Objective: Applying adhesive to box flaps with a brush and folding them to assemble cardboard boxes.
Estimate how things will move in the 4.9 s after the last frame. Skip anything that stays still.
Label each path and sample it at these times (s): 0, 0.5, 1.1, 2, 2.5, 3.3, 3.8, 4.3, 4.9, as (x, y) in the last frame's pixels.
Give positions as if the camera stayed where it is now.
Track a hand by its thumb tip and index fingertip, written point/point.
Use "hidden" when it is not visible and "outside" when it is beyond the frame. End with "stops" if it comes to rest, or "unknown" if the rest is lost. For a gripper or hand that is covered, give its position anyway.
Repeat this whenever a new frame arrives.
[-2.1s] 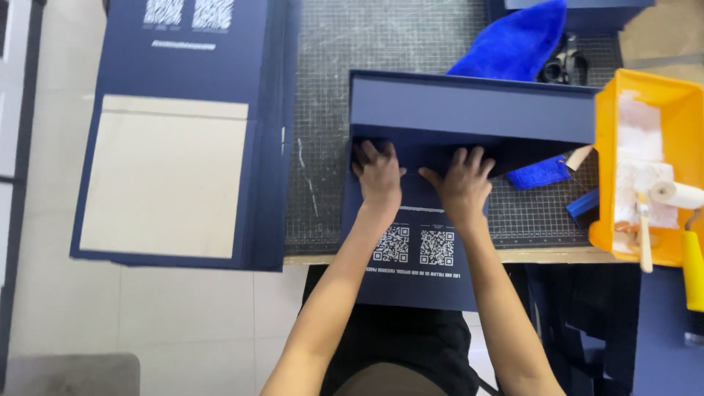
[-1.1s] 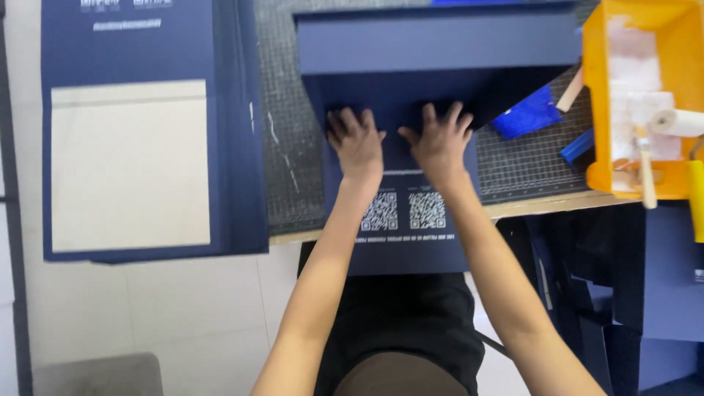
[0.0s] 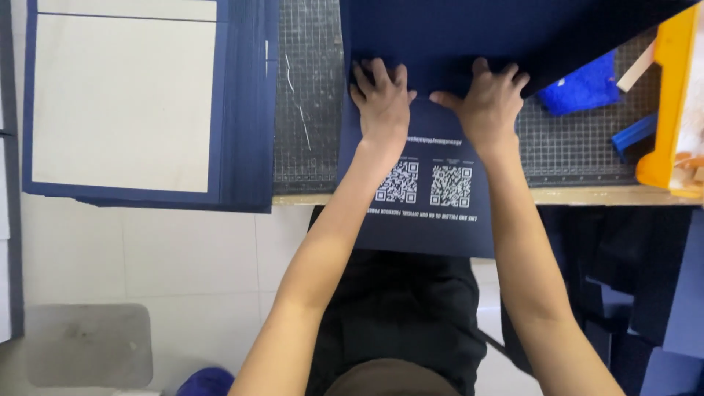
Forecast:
right hand: (431, 95)/(480, 69) (434, 97)/(481, 67) (433, 94)/(490, 62) (437, 96)/(493, 63) (437, 94)/(491, 69) stops

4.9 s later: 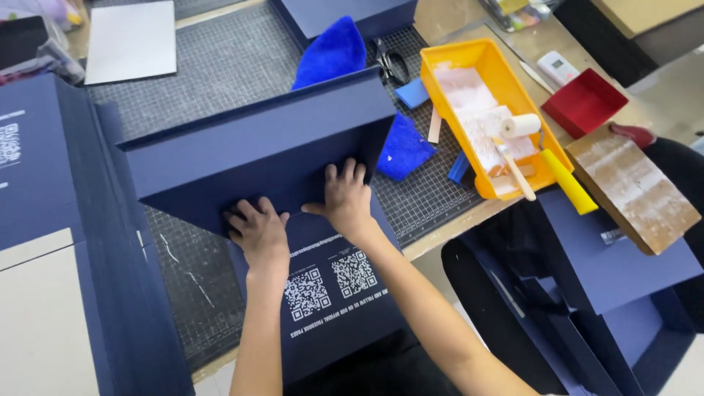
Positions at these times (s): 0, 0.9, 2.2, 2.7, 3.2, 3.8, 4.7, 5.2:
small red open box: (584, 103) (584, 103) (694, 194) (667, 291) (686, 344) outside outside outside
left hand: (283, 214)/(262, 209) (282, 215)/(259, 210) (299, 206)/(256, 206) stops
right hand: (305, 213)/(334, 176) (346, 266)/(350, 248) (676, 238)/(703, 212) (692, 295)/(677, 266) outside/(668, 311) outside outside outside

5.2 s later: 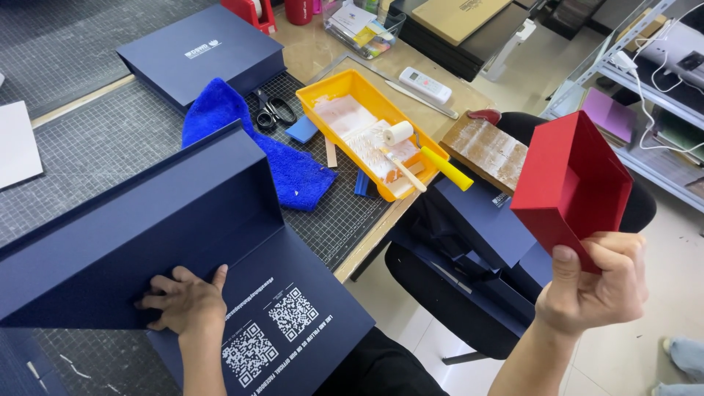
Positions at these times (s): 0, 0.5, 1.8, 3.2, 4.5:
small red open box: (572, 187) (567, 190) (320, 231) (515, 134) (524, 125)
right hand: (566, 244)/(581, 255) (562, 243)/(577, 254) (365, 198)/(352, 197) (512, 174)/(511, 178) (507, 150)/(507, 153)

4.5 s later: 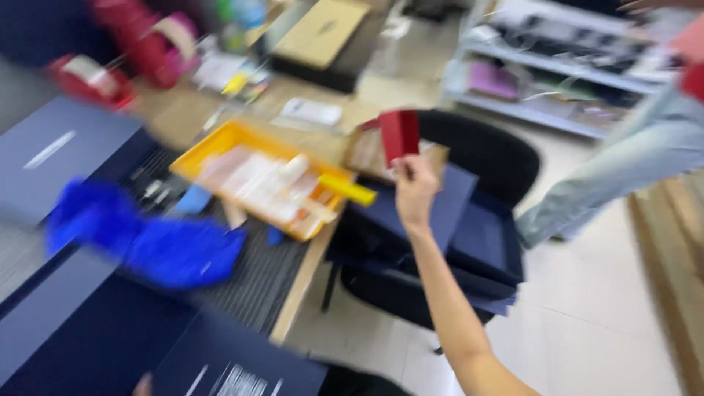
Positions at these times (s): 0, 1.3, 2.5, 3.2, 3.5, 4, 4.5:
small red open box: (399, 135) (209, 241) stops
right hand: (392, 164)/(393, 167) (145, 371)/(156, 328) (157, 377)/(160, 326) (154, 379)/(163, 320) (156, 378)/(165, 321) (171, 370)/(170, 316) (171, 371)/(170, 318)

